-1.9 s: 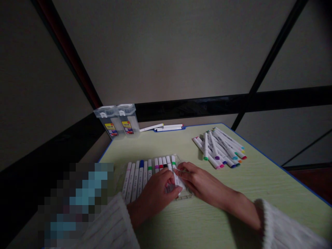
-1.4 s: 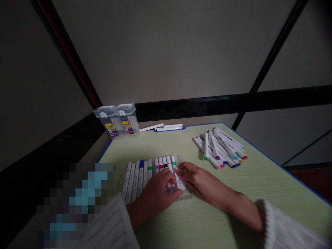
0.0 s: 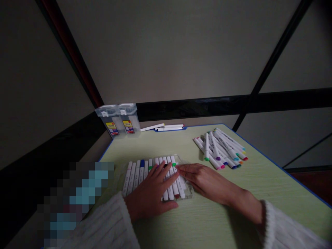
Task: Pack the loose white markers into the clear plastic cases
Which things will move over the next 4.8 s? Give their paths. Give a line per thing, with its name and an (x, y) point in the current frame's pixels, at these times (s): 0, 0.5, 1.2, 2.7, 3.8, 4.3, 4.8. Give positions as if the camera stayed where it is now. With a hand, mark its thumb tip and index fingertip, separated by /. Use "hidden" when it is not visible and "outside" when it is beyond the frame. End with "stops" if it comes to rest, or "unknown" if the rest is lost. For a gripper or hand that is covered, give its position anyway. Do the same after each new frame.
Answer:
left hand: (175, 208)/(179, 174) (175, 209)/(180, 179) (175, 208)/(180, 186) (178, 201)/(177, 193) (178, 199)/(174, 196) (177, 200)/(172, 196) (178, 200)/(175, 198)
right hand: (189, 179)/(175, 173) (186, 180)/(176, 176) (186, 182)/(177, 182) (187, 184)/(178, 185) stops

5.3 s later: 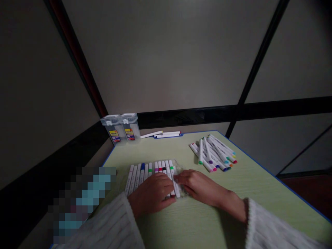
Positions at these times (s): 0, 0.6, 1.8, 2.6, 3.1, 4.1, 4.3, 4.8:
white marker with yellow cap: (152, 135) (152, 135) (152, 135) (153, 137) (156, 138) (180, 167) (177, 162) (171, 161)
left hand: (175, 200)/(171, 196) (176, 190)/(170, 192) (149, 139)/(149, 135) (149, 136)/(151, 138) (152, 137)/(154, 138) (167, 169)/(170, 171) (167, 166)/(170, 165) (164, 169)/(166, 165)

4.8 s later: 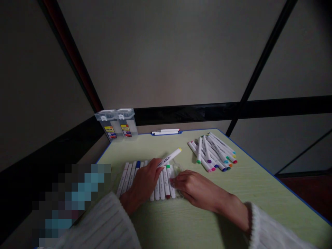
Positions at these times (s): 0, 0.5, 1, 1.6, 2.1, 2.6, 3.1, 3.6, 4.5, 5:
white marker with yellow cap: (167, 160) (166, 163) (171, 170) (175, 171) (175, 169) (175, 172) (166, 171) (165, 173) (163, 179) (169, 181)
left hand: (160, 167)/(162, 164) (161, 170)/(164, 165) (165, 177)/(166, 175) (166, 179)/(167, 184) (168, 179)/(173, 175) (172, 188)/(174, 170) (163, 179)/(166, 171) (163, 181)/(164, 173) (163, 182)/(167, 178) (157, 177)/(163, 173)
right hand: (178, 188)/(174, 192) (185, 171)/(177, 171) (182, 160)/(182, 166) (186, 156)/(189, 165) (183, 159)/(187, 155) (178, 167)/(184, 147) (172, 179)/(171, 160) (171, 181)/(169, 163) (174, 176)/(170, 171) (173, 185)/(171, 185)

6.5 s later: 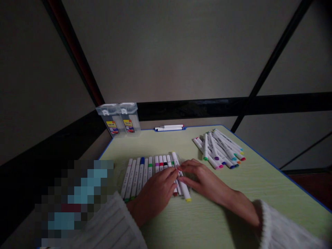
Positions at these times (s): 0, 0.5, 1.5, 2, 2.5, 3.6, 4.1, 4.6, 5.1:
white marker with yellow cap: (181, 177) (183, 177) (184, 178) (185, 179) (188, 177) (220, 147) hidden hidden hidden
left hand: (176, 184)/(182, 173) (177, 186)/(182, 175) (177, 187)/(182, 174) (177, 187)/(182, 179) stops
right hand: (179, 178)/(176, 173) (180, 181)/(176, 170) (187, 170)/(175, 169) (184, 170)/(175, 170) (186, 170)/(179, 169) (227, 147)/(217, 137) (225, 150)/(215, 142) (224, 150)/(213, 143) (223, 149)/(213, 143)

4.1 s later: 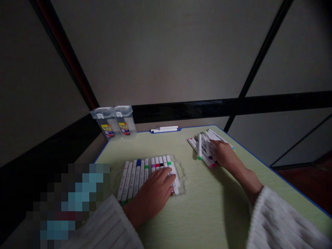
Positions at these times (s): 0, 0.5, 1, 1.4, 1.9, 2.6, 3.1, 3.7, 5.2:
white marker with red cap: (169, 127) (169, 127) (169, 127) (169, 127) (169, 127) (169, 127) (169, 127) (168, 127) (167, 137)
left hand: (171, 188)/(177, 180) (171, 189)/(177, 180) (171, 189)/(177, 180) (171, 188)/(177, 180) (172, 187)/(177, 179) (153, 137)/(154, 132) (158, 132)/(160, 128) (164, 131)/(165, 127) (159, 135)/(163, 135)
right hand: (218, 150)/(208, 142) (217, 149)/(207, 143) (216, 148)/(207, 143) (213, 145)/(205, 138) (196, 156)/(186, 155) (179, 177)/(176, 179) (180, 174)/(176, 173) stops

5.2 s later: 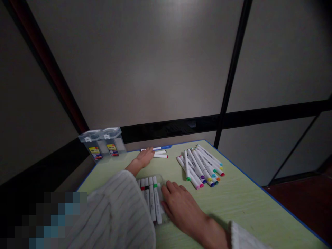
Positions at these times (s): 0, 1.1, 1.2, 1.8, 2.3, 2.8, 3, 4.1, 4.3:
white marker with red cap: (158, 156) (156, 157) (155, 160) (152, 169) (150, 171) (153, 178) (153, 185) (155, 199) (156, 199)
white marker with black ends: (155, 153) (153, 156) (151, 159) (146, 167) (147, 167) (144, 168) stops
white marker with dark ends: (153, 149) (154, 153) (153, 157) (147, 165) (148, 163) (145, 165) stops
left hand: (150, 154)/(155, 154) (159, 161)/(157, 153) (158, 164)/(156, 156) (149, 170)/(150, 173) (146, 169)/(149, 171) (146, 183)/(153, 180) (153, 189)/(158, 185) (153, 198)/(158, 197) (152, 197)/(159, 197)
right hand: (166, 200)/(163, 197) (165, 201)/(163, 196) (165, 201)/(163, 195) (166, 202)/(163, 195) (166, 202)/(163, 196) (168, 189)/(166, 190) (170, 188)/(166, 187) (160, 215)/(158, 218) (160, 220)/(157, 215)

